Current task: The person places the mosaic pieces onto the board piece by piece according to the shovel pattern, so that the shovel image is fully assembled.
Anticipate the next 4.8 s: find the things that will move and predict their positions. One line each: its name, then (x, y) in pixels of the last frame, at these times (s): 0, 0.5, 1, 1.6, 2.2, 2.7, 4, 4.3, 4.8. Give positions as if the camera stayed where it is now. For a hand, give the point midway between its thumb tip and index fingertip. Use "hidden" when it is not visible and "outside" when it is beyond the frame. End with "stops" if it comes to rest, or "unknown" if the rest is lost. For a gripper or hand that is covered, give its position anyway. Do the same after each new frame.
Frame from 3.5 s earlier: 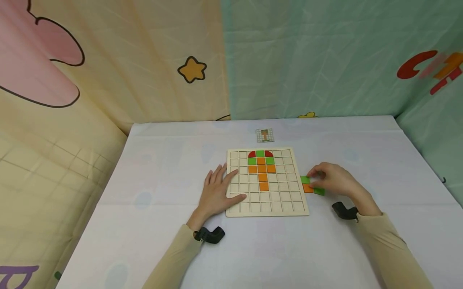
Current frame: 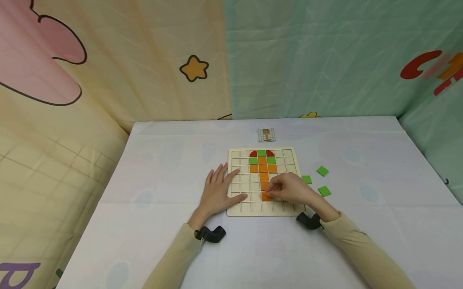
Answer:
green square tile: (307, 180) (307, 180) (307, 180) (307, 180) (309, 183) (307, 183) (258, 204) stops
right hand: (267, 196) (267, 195) (291, 182) (306, 181) (309, 185) (309, 183) (258, 205) stops

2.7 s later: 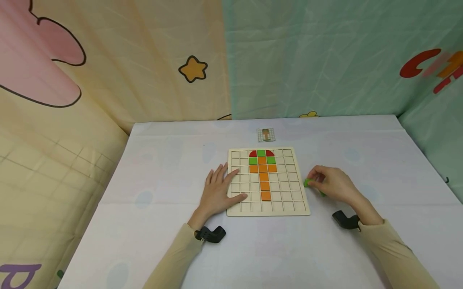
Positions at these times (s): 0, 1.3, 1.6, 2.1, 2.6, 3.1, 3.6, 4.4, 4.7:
green square tile: (307, 183) (258, 204) stops
green square tile: (324, 191) (324, 191) (324, 191) (324, 191) (324, 191) (324, 191) (325, 192) (324, 194) (311, 191)
right hand: (308, 183) (258, 205) (256, 206) (257, 207) (277, 196) (312, 188) (323, 195) (323, 196) (314, 195)

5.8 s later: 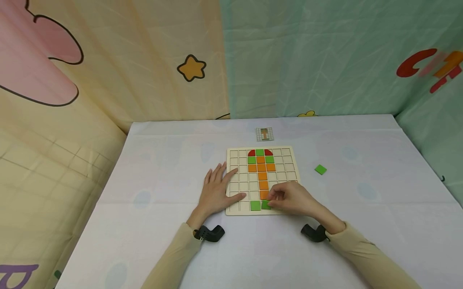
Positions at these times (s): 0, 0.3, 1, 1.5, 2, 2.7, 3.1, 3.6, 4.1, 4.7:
green square tile: (320, 169) (320, 169) (320, 169) (320, 169) (320, 169) (320, 169) (321, 171) (319, 175) (295, 192) (277, 203)
right hand: (268, 205) (268, 206) (268, 206) (288, 181) (313, 164) (318, 170) (319, 172) (316, 177) (295, 193) (276, 204)

